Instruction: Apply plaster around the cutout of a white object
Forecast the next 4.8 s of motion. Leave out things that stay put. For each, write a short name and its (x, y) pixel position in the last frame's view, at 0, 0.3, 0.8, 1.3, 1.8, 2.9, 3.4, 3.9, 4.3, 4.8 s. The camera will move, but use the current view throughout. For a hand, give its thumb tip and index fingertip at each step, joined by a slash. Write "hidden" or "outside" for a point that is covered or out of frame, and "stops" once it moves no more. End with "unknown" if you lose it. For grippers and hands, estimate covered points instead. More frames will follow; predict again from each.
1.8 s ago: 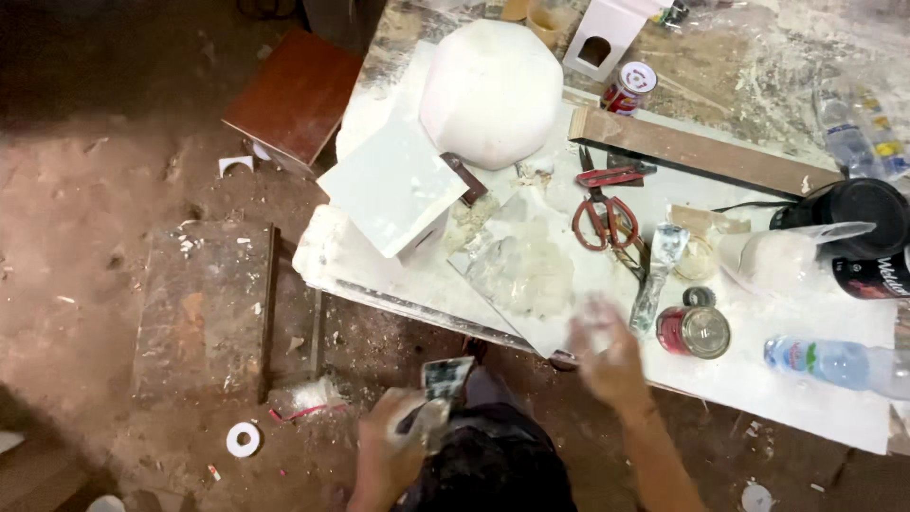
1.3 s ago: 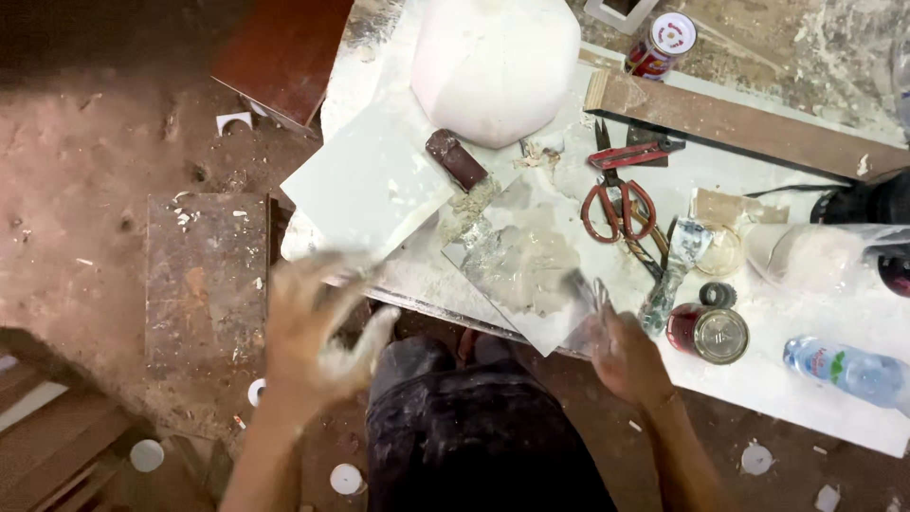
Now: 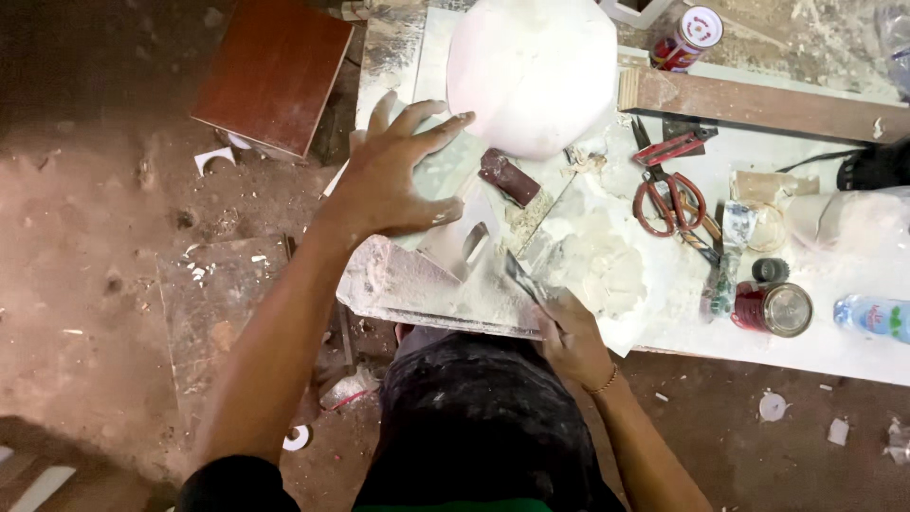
white box model with arched cutouts: (434, 206) (443, 222) (430, 218) (435, 214) (430, 216) (495, 209) (481, 222) (470, 227) (455, 213) (475, 235)
putty knife with dark blade and pale handle: (530, 289) (515, 274) (511, 259) (509, 264) (506, 279) (527, 278) (533, 279) (500, 276) (631, 283) (678, 306)
left hand: (464, 221)/(472, 127) (483, 223)/(501, 124) (481, 231)/(495, 128) (483, 239)/(501, 135) (478, 234)/(499, 132) (532, 237)/(510, 131) (510, 262)/(525, 161) (489, 271)/(518, 173) (474, 256)/(502, 157) (493, 275)/(522, 176)
right hand: (540, 316)/(536, 299) (559, 294)/(540, 286) (540, 282)/(536, 270) (535, 284)/(531, 278) (563, 288)/(535, 286) (511, 306)/(516, 315) (547, 321)/(538, 293) (530, 292)/(514, 284) (635, 301)/(637, 291) (486, 296)/(488, 282)

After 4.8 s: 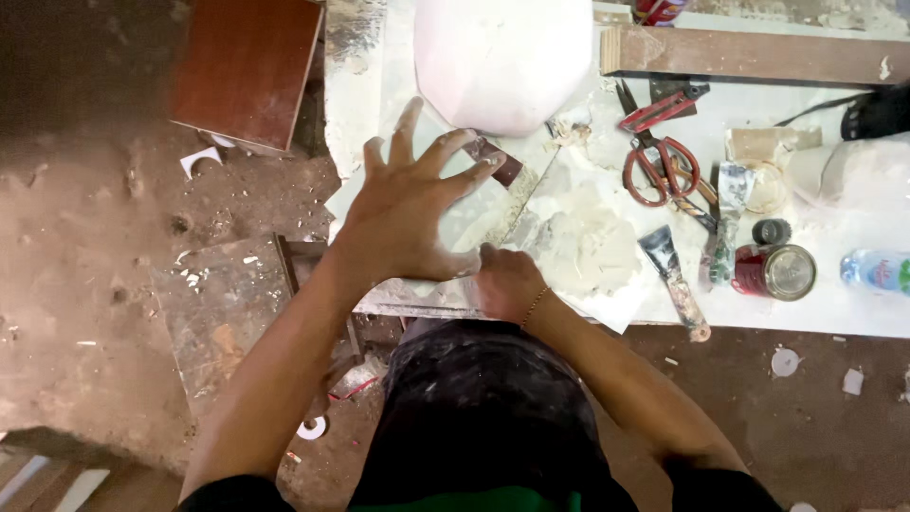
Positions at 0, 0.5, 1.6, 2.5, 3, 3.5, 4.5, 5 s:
white box model with arched cutouts: (455, 228) (436, 221) (416, 202) (424, 194) (421, 198) (421, 200) (434, 204) (426, 199)
left hand: (474, 270)/(496, 162) (476, 265)/(481, 151) (452, 235)/(469, 122) (442, 216)/(458, 113) (450, 221)/(458, 115) (450, 226)/(459, 119) (456, 231)/(466, 125) (447, 230)/(460, 121)
right hand: (478, 284)/(480, 269) (463, 289)/(450, 265) (468, 303)/(462, 281) (540, 295)/(547, 293) (484, 307)/(448, 255) (507, 280)/(455, 244) (535, 261)/(503, 259) (468, 318)/(449, 247)

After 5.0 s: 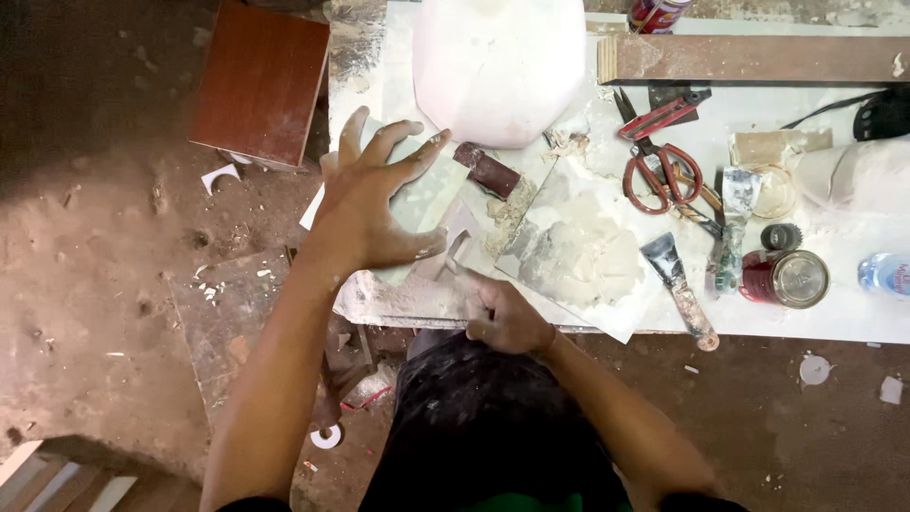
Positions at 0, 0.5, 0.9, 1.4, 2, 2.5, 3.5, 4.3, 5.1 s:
left hand: (441, 245)/(451, 140) (461, 185)/(465, 97) (457, 173)/(469, 93) (460, 175)/(472, 96) (489, 164)/(493, 91) (482, 157)/(482, 87) (487, 207)/(484, 110) (426, 216)/(420, 122) (435, 230)/(431, 132)
right hand: (464, 331)/(448, 260) (525, 262)/(481, 239) (584, 278)/(575, 239) (621, 305)/(594, 278) (525, 272)/(484, 237) (528, 271)/(472, 226) (494, 276)/(484, 251) (457, 328)/(450, 278) (458, 306)/(443, 267)

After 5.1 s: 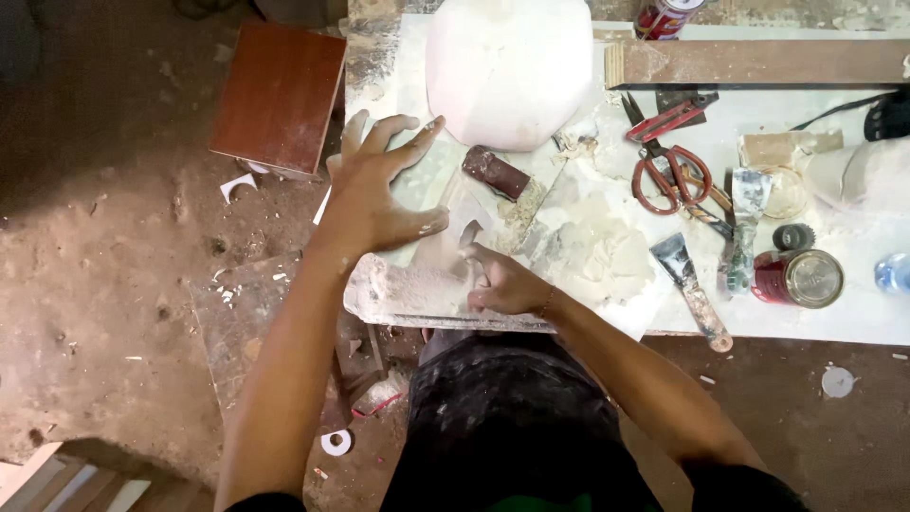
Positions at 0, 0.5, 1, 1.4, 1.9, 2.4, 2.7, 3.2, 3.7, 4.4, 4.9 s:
white box model with arched cutouts: (429, 206) (440, 203) (433, 194) (427, 190) (444, 189) (440, 192) (435, 189) (431, 189) (423, 205) stops
left hand: (447, 221)/(444, 127) (453, 225)/(450, 126) (471, 152)/(452, 78) (470, 135)/(451, 73) (501, 141)/(481, 74) (481, 138)/(465, 72) (476, 137)/(463, 74) (462, 147)/(461, 80) (455, 177)/(451, 94) (468, 170)/(458, 92) (461, 160)/(460, 89)
right hand: (470, 301)/(454, 263) (526, 255)/(519, 251) (487, 266)/(485, 203) (525, 255)/(514, 236) (533, 213)/(513, 210) (502, 256)/(497, 172) (518, 255)/(509, 238) (504, 276)/(478, 236) (558, 221)/(543, 227) (482, 263)/(488, 209) (514, 277)/(486, 247)

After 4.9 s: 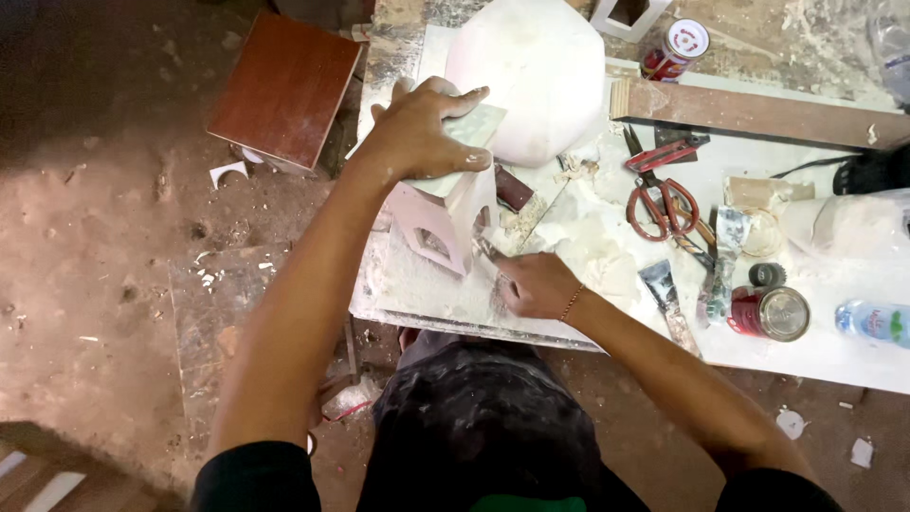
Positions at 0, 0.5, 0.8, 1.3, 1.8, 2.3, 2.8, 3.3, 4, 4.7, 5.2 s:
white box model with arched cutouts: (444, 196) (444, 198) (441, 200) (441, 198) (441, 194) (459, 180) (460, 184) (434, 203) (429, 207) (434, 199) (433, 197)
left hand: (483, 161)/(487, 96) (487, 169)/(488, 99) (484, 168)/(485, 99) (484, 167)/(485, 98) (478, 157)/(479, 92) (473, 182)/(483, 66) (473, 182)/(487, 92) (482, 194)/(459, 135) (480, 189)/(458, 106) (484, 174)/(462, 99) (482, 157)/(459, 112)
right hand: (510, 286)/(485, 255) (494, 274)/(466, 234) (540, 245)/(543, 252) (516, 285)/(480, 250) (491, 307)/(477, 249) (581, 324)/(606, 302) (583, 312)/(606, 313) (489, 304)/(492, 278) (464, 304)/(465, 239) (514, 261)/(479, 222) (522, 244)/(485, 222)

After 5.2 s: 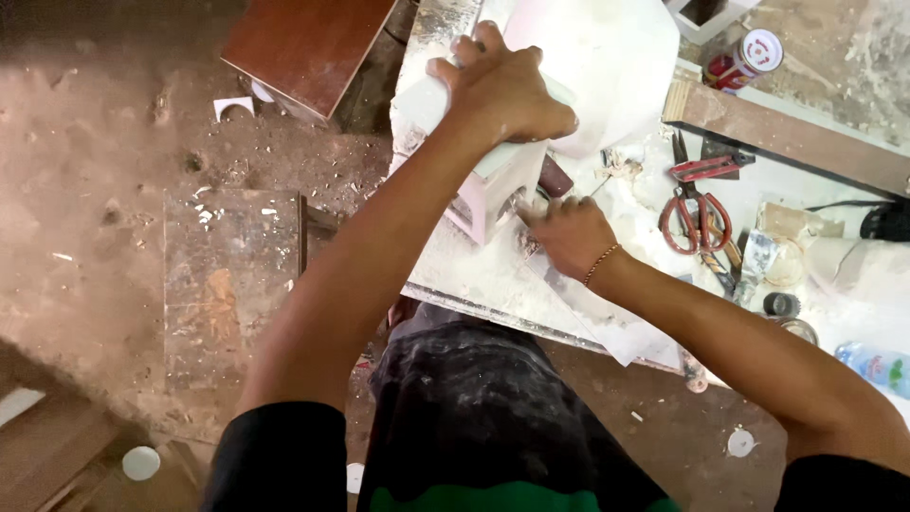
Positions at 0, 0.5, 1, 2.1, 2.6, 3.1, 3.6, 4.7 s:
left hand: (553, 133)/(531, 80) (540, 127)/(513, 62) (558, 144)/(530, 62) (552, 156)/(545, 66) (556, 128)/(530, 54) (572, 146)/(544, 64) (560, 145)/(545, 62) (571, 143)/(550, 75)
right hand: (555, 233)/(520, 204) (532, 286)/(524, 277) (501, 271)/(495, 213) (492, 305)/(490, 225) (527, 277)/(514, 217) (603, 236)/(589, 231) (604, 293)/(618, 258) (561, 238)/(509, 204)

